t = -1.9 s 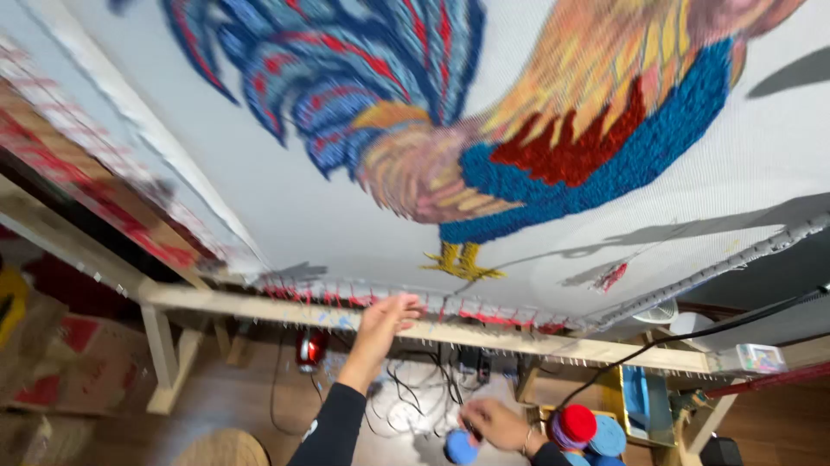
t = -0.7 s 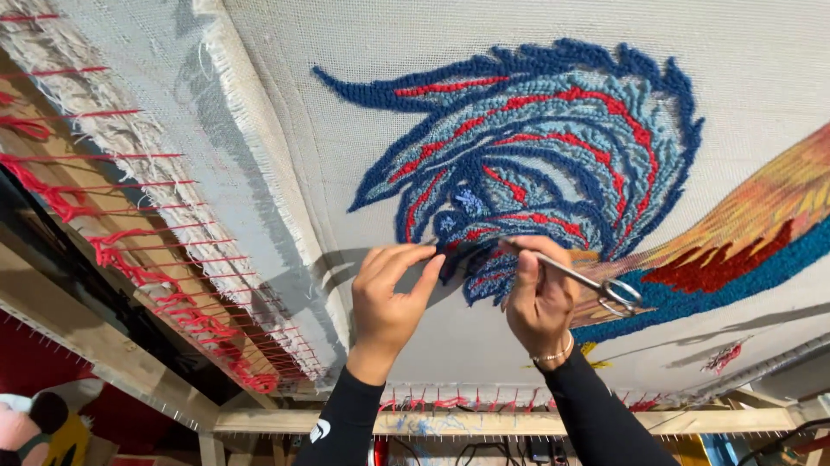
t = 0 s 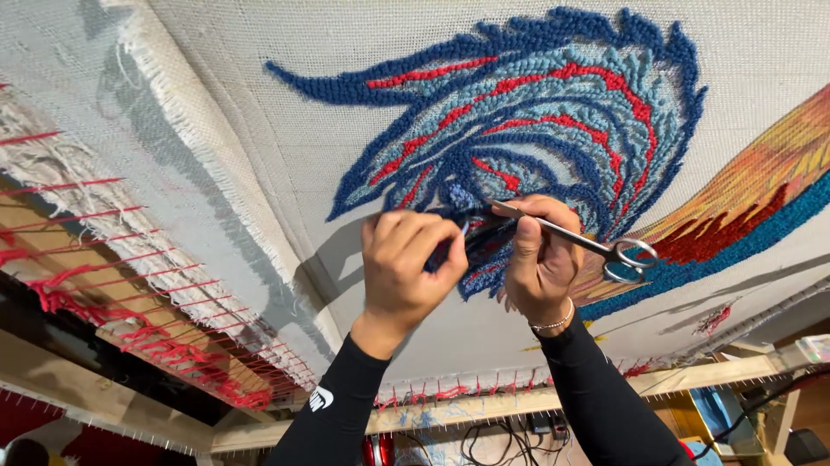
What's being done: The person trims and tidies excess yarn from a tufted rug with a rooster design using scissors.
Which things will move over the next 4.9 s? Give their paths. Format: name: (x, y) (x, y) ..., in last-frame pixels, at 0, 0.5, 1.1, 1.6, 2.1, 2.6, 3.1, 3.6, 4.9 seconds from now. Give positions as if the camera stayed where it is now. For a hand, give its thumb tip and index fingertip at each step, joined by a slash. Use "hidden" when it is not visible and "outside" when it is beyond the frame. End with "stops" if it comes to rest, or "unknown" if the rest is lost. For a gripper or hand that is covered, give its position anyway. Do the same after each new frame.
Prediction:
metal scissors: (580, 241) (568, 222) (530, 225) (505, 230) (508, 225) (518, 228) (502, 222) (501, 220) (497, 214)
left hand: (460, 238)/(453, 236) (454, 196)/(444, 191) (453, 223)/(437, 220) (442, 189)/(438, 163) (435, 183)/(440, 145) stops
right hand: (525, 222)/(527, 207) (516, 208)/(517, 192) (482, 201)/(485, 192) (462, 194)/(465, 184) (464, 195)/(466, 186) (472, 196)/(471, 184) (457, 185)/(458, 176) stops

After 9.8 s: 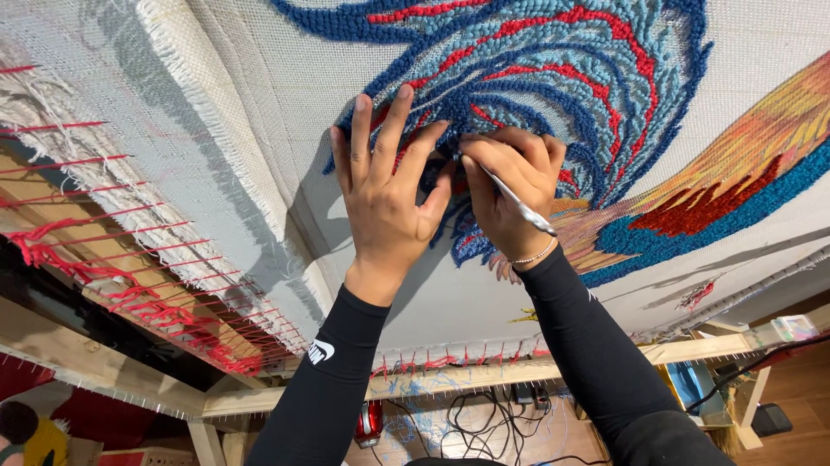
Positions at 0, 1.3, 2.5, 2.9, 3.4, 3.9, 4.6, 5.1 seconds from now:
metal scissors: (512, 197) (510, 201) (516, 193) (526, 192) (530, 192) (531, 191) (529, 196) (507, 195)

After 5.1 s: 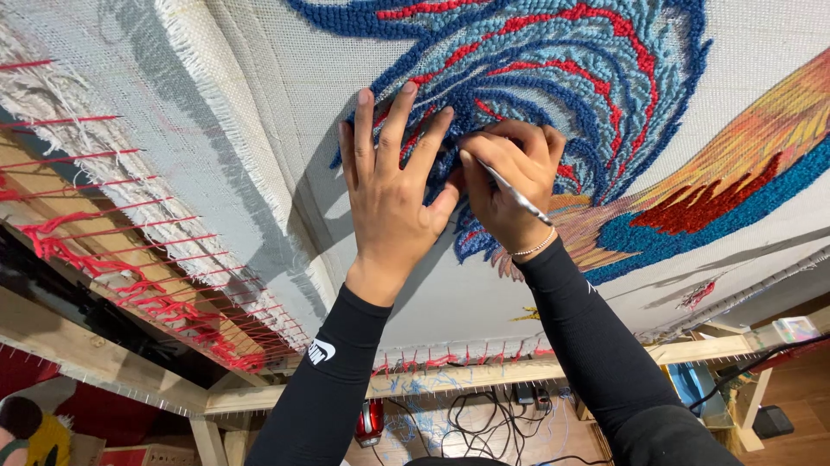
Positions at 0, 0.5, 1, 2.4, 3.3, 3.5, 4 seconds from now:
metal scissors: (510, 190) (523, 190) (528, 192) (510, 194) (528, 188) stops

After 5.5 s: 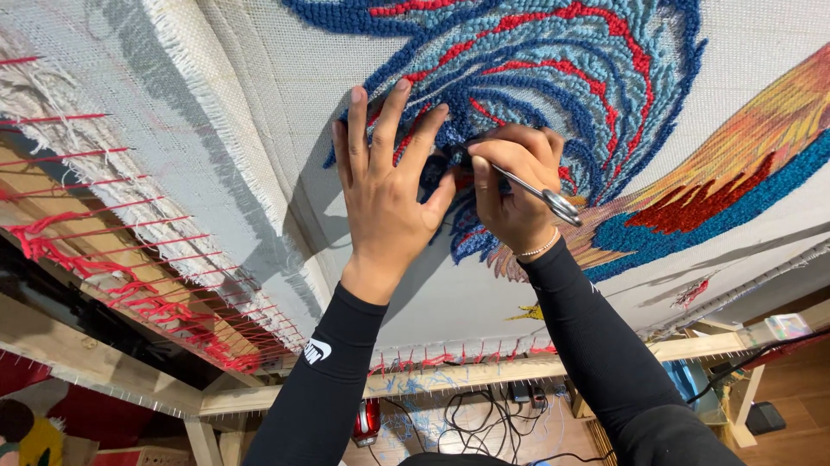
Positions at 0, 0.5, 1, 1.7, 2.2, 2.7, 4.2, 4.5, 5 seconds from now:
right hand: (474, 153)/(475, 151) (474, 152)/(474, 151) (472, 155)/(472, 154) (467, 149)/(465, 146) (474, 147)/(473, 145) (478, 150)/(478, 149) (470, 145)/(470, 141) (487, 156)/(487, 152) (488, 163)/(486, 159)

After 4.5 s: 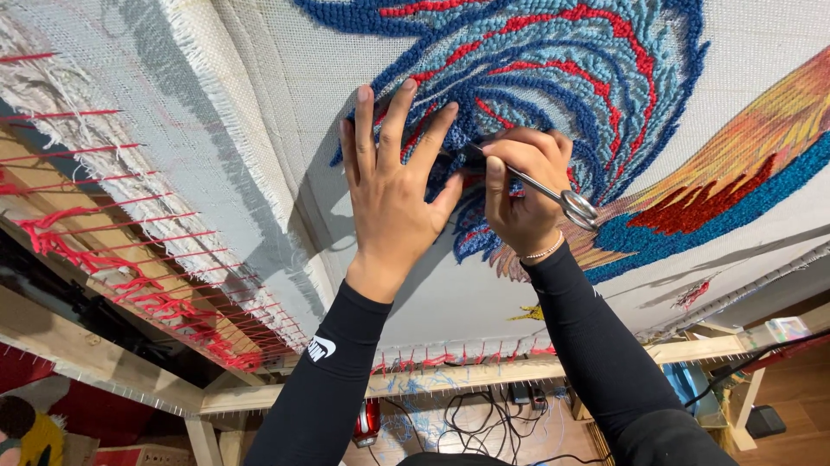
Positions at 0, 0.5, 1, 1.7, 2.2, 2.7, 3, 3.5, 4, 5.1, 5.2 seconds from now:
metal scissors: (542, 189) (538, 197) (527, 196) (525, 193) (521, 195) (522, 193) (506, 197) (525, 202) (525, 199) (501, 231) (500, 227)
left hand: (460, 172)/(454, 108) (459, 172)/(455, 109) (461, 172)/(453, 108) (458, 172)/(451, 110) (458, 171)/(452, 108) (457, 171)/(450, 111) (457, 170)/(452, 111) (455, 173)/(457, 119) (457, 176)/(458, 120) (446, 196)/(455, 131) (447, 197)/(456, 131)
right hand: (490, 154)/(490, 150) (491, 161)/(489, 157) (478, 156)/(479, 156) (480, 157)/(480, 155) (476, 155)/(475, 154) (477, 156)/(477, 158) (466, 157)/(471, 154) (481, 165)/(480, 165) (481, 161)/(481, 161) (459, 194)/(459, 189) (457, 189)/(457, 185)

